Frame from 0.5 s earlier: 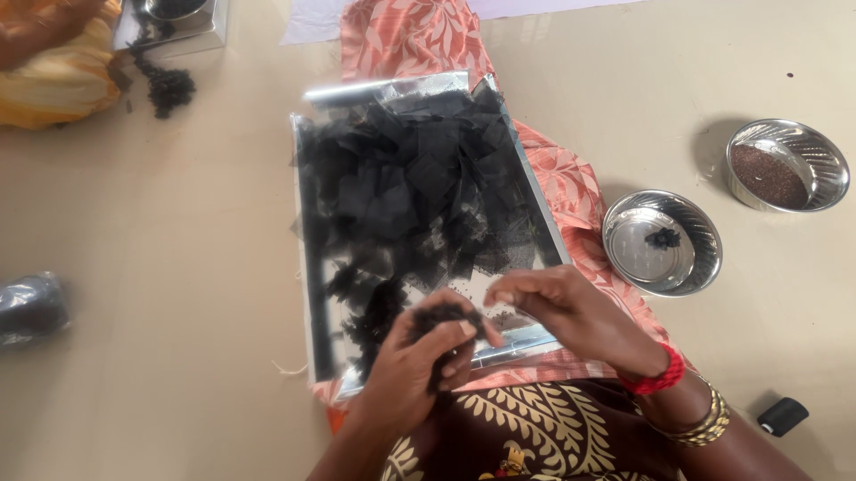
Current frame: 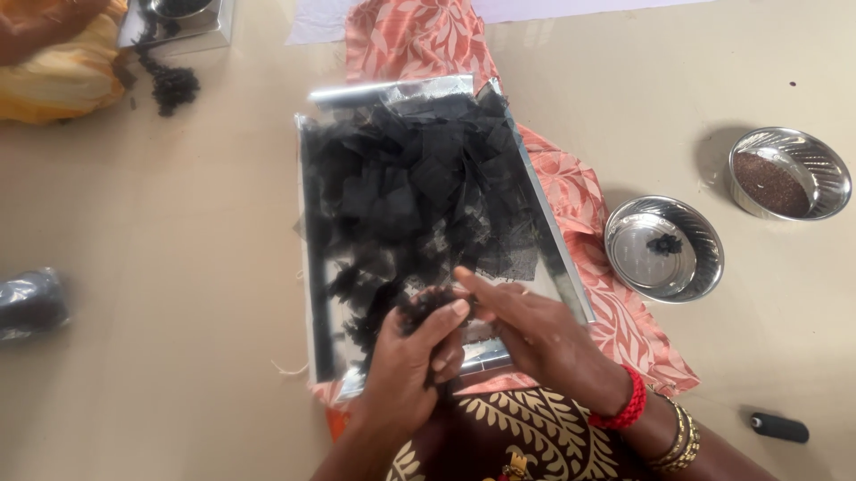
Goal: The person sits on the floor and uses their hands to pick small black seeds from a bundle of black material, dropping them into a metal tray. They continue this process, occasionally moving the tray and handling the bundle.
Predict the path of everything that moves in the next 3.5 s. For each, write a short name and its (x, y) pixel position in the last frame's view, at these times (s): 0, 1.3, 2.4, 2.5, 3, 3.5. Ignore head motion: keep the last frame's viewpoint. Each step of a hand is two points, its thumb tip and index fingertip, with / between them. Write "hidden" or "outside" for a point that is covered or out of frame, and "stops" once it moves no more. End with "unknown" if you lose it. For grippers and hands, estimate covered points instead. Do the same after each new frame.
black fabric garland: (401, 314) (392, 312) (401, 318) (400, 319) (395, 333) (374, 365)
left hand: (458, 311)/(466, 313) (460, 315)/(465, 308) (455, 315)/(465, 319) (454, 315)/(465, 315) (457, 370)/(458, 367) (501, 458)/(508, 448)
right hand: (491, 324)/(465, 268) (522, 309)/(512, 284) (494, 361)/(455, 333) (493, 365)/(463, 332) (711, 326)/(674, 328) (599, 296)/(559, 273)

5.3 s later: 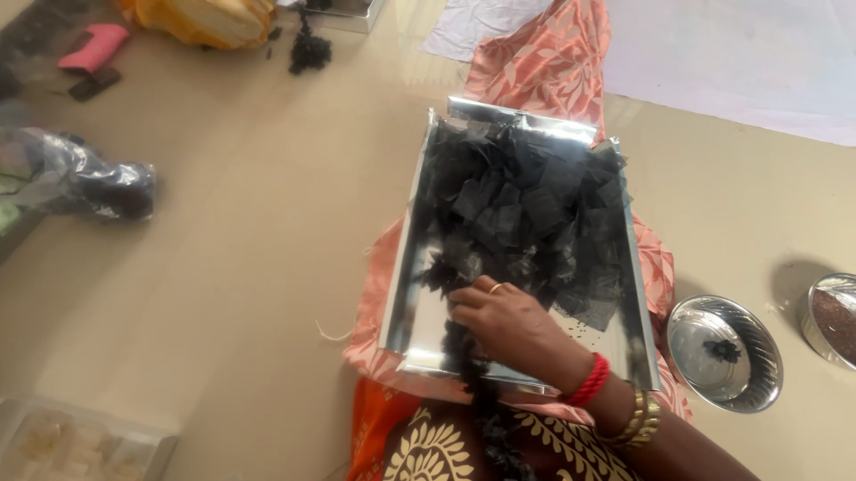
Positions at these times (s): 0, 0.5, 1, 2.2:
black fabric garland: (475, 367) (718, 338) (823, 344) (792, 323)
right hand: (475, 330)/(454, 312) (846, 286)/(824, 257) outside outside

